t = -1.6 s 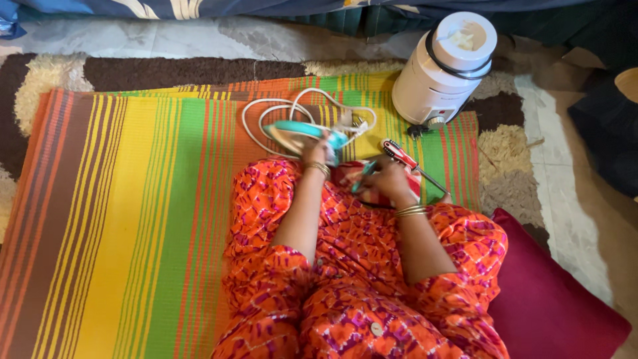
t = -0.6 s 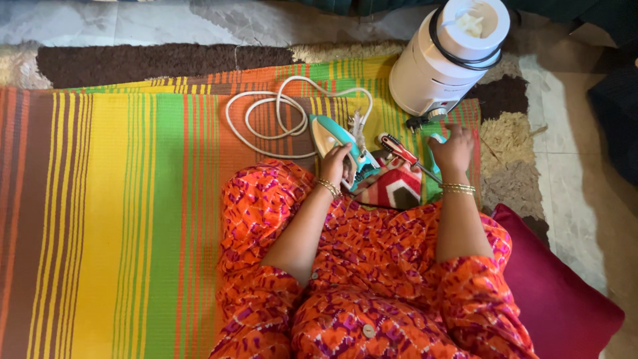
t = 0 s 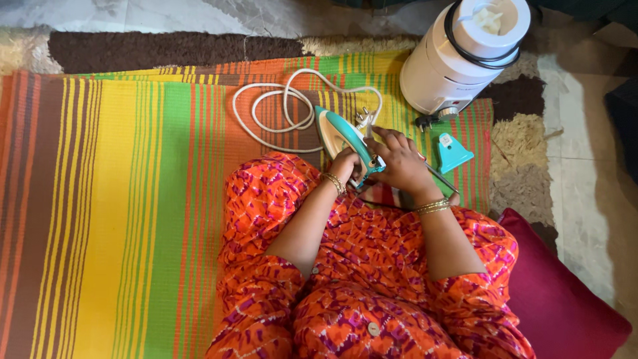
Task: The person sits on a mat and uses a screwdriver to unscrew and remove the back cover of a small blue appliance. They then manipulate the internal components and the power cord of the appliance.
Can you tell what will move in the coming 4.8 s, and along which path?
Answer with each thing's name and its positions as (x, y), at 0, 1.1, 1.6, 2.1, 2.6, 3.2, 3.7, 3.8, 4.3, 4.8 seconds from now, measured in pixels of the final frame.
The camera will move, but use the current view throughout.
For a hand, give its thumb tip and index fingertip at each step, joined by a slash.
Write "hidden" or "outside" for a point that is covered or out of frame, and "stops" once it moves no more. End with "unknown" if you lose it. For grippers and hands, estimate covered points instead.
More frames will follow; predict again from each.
teal and white clothes iron: (346, 144) (348, 146) (351, 146) (349, 144) (345, 136) (347, 139) (353, 132) (353, 131) (354, 131) (344, 125)
left hand: (359, 155)/(365, 152) (362, 157)/(368, 156) (381, 176)/(368, 146) (381, 172)/(369, 146) (378, 161)/(362, 146) (358, 139)/(362, 132) (333, 127)/(342, 114) (346, 135)/(347, 122) (341, 132)/(355, 122) (350, 123)/(359, 122)
right hand: (373, 178)/(366, 140) (383, 161)/(393, 138) (393, 165)/(389, 168) (389, 164)/(387, 165) (384, 150)/(382, 153) (368, 136)/(369, 131) (328, 121)/(341, 115) (329, 118)/(341, 112) (334, 115)/(342, 109) (359, 115)/(353, 118)

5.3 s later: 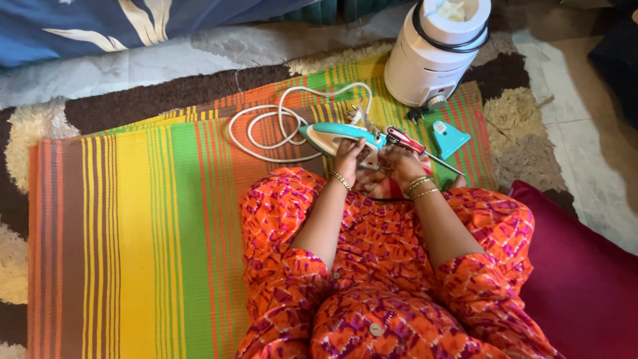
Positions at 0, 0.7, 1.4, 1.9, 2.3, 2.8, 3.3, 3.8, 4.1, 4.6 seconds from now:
teal and white clothes iron: (344, 141) (354, 139) (351, 139) (349, 137) (351, 138) (352, 139) (350, 138) (350, 141) (347, 142) (354, 149)
left hand: (363, 140)/(360, 137) (350, 137)/(352, 136) (350, 136)/(353, 136) (354, 138)/(354, 135) (359, 141)/(357, 137) (360, 141)/(358, 139) (364, 144)/(360, 143) (361, 150)/(358, 141) (364, 154)/(361, 144) (346, 149)/(355, 154)
right hand: (384, 152)/(383, 150) (373, 150)/(375, 154) (370, 149)/(376, 152) (387, 136)/(386, 145) (384, 139)/(391, 148) (395, 141)/(388, 145) (378, 156)/(382, 135) (375, 152)/(384, 135) (374, 149)/(383, 133) (363, 152)/(367, 139)

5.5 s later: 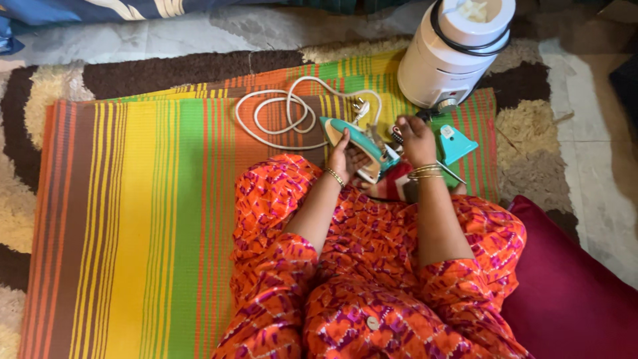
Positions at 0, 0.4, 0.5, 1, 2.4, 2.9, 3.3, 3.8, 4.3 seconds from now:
teal and white clothes iron: (357, 149) (348, 159) (348, 160) (354, 144) (359, 149) (361, 152) (362, 153) (359, 149) (360, 154)
left hand: (343, 129)/(361, 139) (320, 124)/(338, 130) (325, 128)/(342, 133) (338, 131)/(347, 144) (354, 139)/(352, 144) (358, 148)/(354, 145) (352, 148)/(355, 150) stops
right hand: (400, 124)/(396, 122) (364, 179)/(359, 143) (356, 179)/(350, 148) (357, 147)/(364, 132) (371, 148)/(374, 137) (371, 152)/(376, 143) (386, 142)/(376, 137) (360, 150)/(353, 130) (357, 153)/(354, 123)

